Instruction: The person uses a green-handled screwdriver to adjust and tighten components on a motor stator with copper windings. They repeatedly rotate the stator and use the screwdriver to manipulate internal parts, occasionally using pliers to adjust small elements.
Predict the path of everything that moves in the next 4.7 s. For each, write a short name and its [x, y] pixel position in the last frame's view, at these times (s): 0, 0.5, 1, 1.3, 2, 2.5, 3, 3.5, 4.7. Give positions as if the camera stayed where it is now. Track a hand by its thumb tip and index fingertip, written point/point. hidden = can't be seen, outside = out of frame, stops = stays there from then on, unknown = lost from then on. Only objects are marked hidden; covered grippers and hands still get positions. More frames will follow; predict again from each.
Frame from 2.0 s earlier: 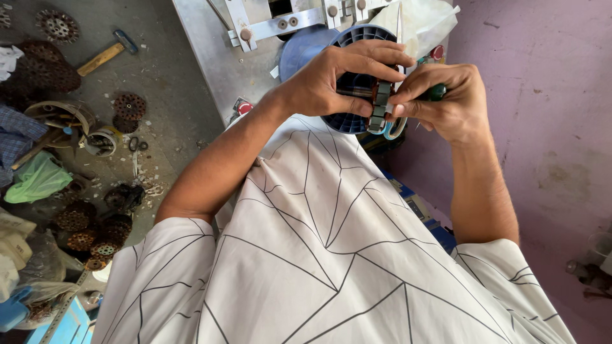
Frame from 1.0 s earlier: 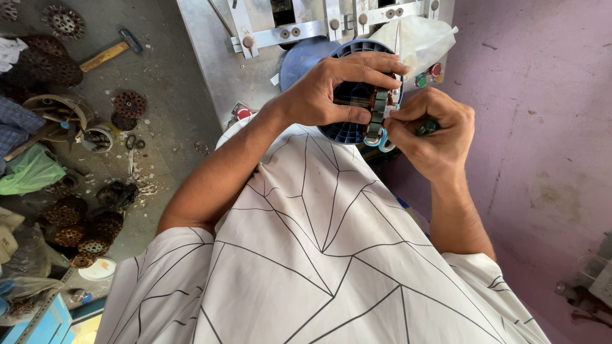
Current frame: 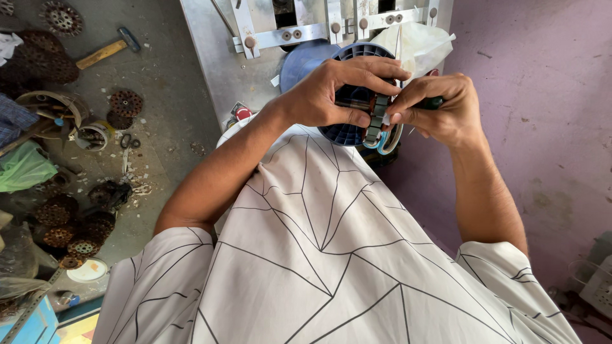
copper-wound motor stator: [379, 115] [380, 112] [383, 111] [383, 112] [386, 110] [388, 101] [379, 95] [380, 131] [416, 66]
green-handled screwdriver: [429, 102] [437, 116] [441, 111] [440, 107] [441, 97] [438, 100] [448, 112] [489, 88] [538, 85]
left hand: [366, 130]/[394, 96] [372, 126]/[397, 87] [374, 127]/[399, 88] [373, 129]/[399, 89] [374, 125]/[397, 88] [382, 115]/[406, 72] [363, 96]/[390, 57] [370, 94]/[380, 89] [412, 35]/[407, 17]
right hand: [392, 113]/[398, 110] [390, 116]/[396, 106] [398, 117]/[402, 110] [396, 115]/[402, 109] [396, 107]/[403, 101] [393, 97]/[416, 91] [416, 124]/[442, 95] [471, 95]/[479, 62] [521, 99]/[531, 73]

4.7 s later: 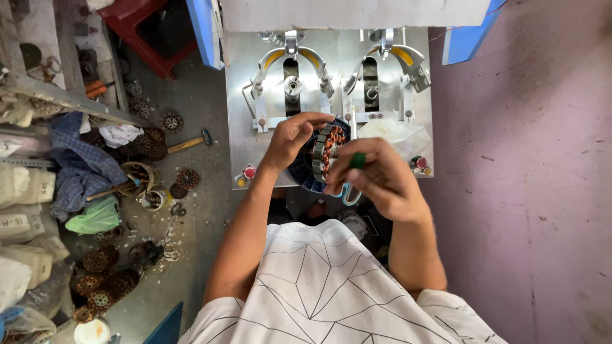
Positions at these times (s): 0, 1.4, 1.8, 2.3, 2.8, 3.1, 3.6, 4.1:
copper-wound motor stator: [327, 151] [277, 123] [279, 131] [281, 130] [279, 132] [278, 128] [286, 128] [290, 134]
green-handled screwdriver: [357, 161] [298, 168] [282, 169] [312, 142] [306, 112] [322, 128] [362, 143] hidden
left hand: [308, 126]/[328, 119] [271, 138]/[292, 117] [274, 145]/[291, 129] [281, 138]/[295, 125] [279, 137]/[294, 126] [278, 135]/[294, 122] [277, 120]/[298, 107] [281, 124]/[300, 112]
right hand: [353, 172]/[342, 150] [294, 157]/[304, 171] [283, 156]/[282, 179] [307, 133]/[320, 137] [303, 121]/[315, 102] [316, 123]/[331, 120] [357, 141]/[361, 135] [362, 140]/[361, 136]

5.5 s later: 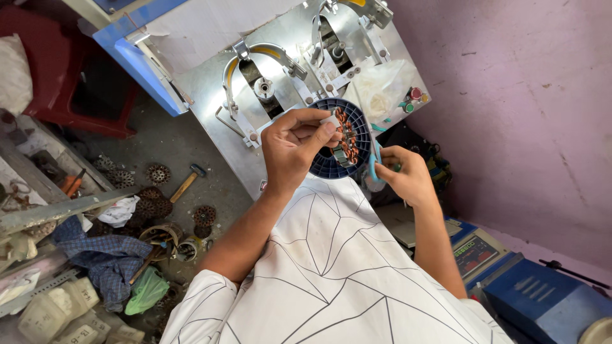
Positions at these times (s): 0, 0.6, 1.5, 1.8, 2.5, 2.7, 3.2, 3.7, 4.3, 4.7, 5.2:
green-handled screwdriver: [396, 167] [388, 203] [390, 205] [390, 197] [388, 174] [384, 178] [385, 182] [378, 182] [387, 174] [385, 178] [386, 182]
blue-handled scissors: [370, 140] [357, 170] [358, 169] [372, 151] [360, 129] stops
small white insulation paper piece: [331, 121] [327, 119] [328, 118] [327, 119] [343, 152] [349, 164] [346, 164] [347, 163] stops
left hand: [328, 124]/[328, 115] [326, 121]/[325, 112] [326, 124]/[326, 114] [326, 123]/[325, 114] [337, 152]/[337, 145] [346, 167]/[345, 162] [343, 168]/[344, 158] [342, 164]/[345, 158] [350, 168]/[351, 159] [349, 168]/[351, 163] [343, 165]/[345, 158]
right hand: [370, 166]/[375, 154] [354, 210]/[355, 190] [357, 212]/[358, 195] [367, 189]/[373, 179] [354, 165]/[358, 152] [355, 166]/[357, 160] [351, 168]/[354, 161] [352, 165]/[354, 157] [355, 161]/[360, 154] [355, 163]/[360, 158] [354, 165]/[356, 158]

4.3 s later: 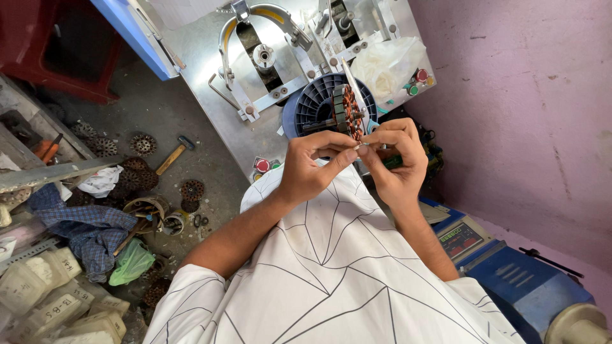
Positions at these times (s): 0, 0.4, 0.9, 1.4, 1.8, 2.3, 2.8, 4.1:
copper-wound motor stator: [347, 112] [347, 112] [347, 112] [347, 112] [347, 112] [347, 112] [347, 112] [284, 117]
small white insulation paper piece: [359, 145] [357, 148] [354, 146] [353, 146] [353, 148] [353, 148] [352, 152] [346, 131]
left hand: [353, 153]/[354, 144] [352, 153]/[354, 147] [345, 150]/[348, 143] [347, 150]/[349, 142] [346, 149]/[350, 143] [345, 149]/[347, 143] [346, 158]/[347, 145] [334, 138]/[344, 118]
right hand: [359, 147]/[365, 139] [358, 148]/[364, 143] [357, 151]/[360, 144] [358, 152]/[359, 145] [357, 152]/[360, 145] [355, 155]/[359, 144] [354, 158]/[358, 144] [350, 137]/[347, 132]

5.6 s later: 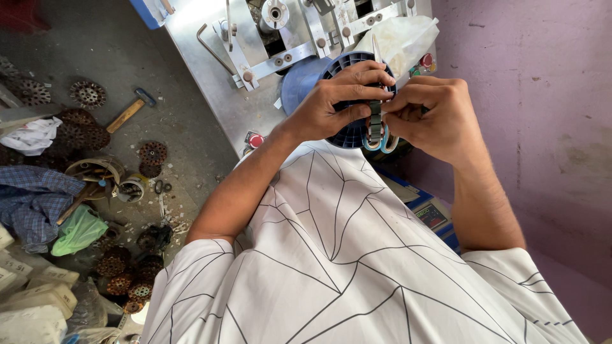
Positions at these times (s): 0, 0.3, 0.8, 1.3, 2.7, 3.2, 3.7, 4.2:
green-handled screwdriver: hidden hidden hidden [407, 132] hidden [427, 97] [463, 107] [434, 152]
small white insulation paper piece: [383, 112] [385, 110] hidden hidden [380, 110] [386, 98] hidden hidden
left hand: [374, 117]/[390, 96] [372, 115]/[390, 95] [372, 128]/[388, 100] [372, 128]/[387, 99] [368, 130]/[384, 90] [373, 140]/[390, 78] [380, 140]/[389, 85] [373, 119]/[390, 87]
right hand: [389, 116]/[388, 105] [388, 114]/[388, 107] [386, 118]/[391, 115] [385, 115]/[386, 113] [382, 109]/[388, 105] [389, 107]/[401, 85] [471, 99]/[494, 95] [410, 135]/[460, 154]

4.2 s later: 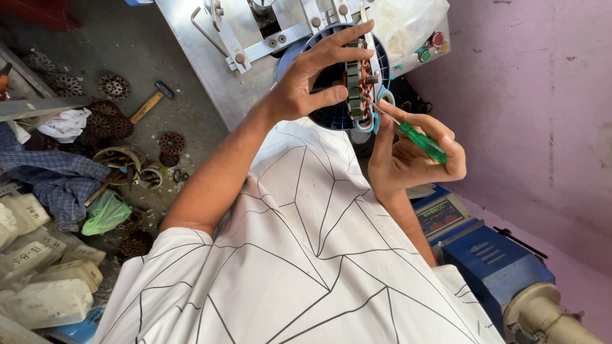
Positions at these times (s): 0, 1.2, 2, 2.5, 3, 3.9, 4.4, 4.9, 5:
copper-wound motor stator: [359, 84] [352, 89] [340, 88] [328, 63] [332, 62] [340, 60] [333, 62] [327, 69] [325, 70]
green-handled screwdriver: [411, 133] [416, 60] [463, 65] [402, 74] hidden hidden hidden hidden hidden
left hand: [349, 99]/[365, 62] [348, 90]/[365, 68] [330, 86]/[349, 61] [293, 33]/[314, 23] [286, 6]/[303, 8] [314, 30]/[313, 14] [306, 30]/[309, 17] [299, 34]/[306, 27] [299, 34]/[306, 27]
right hand: [387, 115]/[437, 134] [388, 52]/[442, 32] [480, 27]/[494, 16] [370, 33]/[370, 34] [375, 36]/[373, 37] [380, 17]/[381, 18] [375, 24]/[373, 21] [379, 33]/[373, 29] [378, 30]/[373, 27]

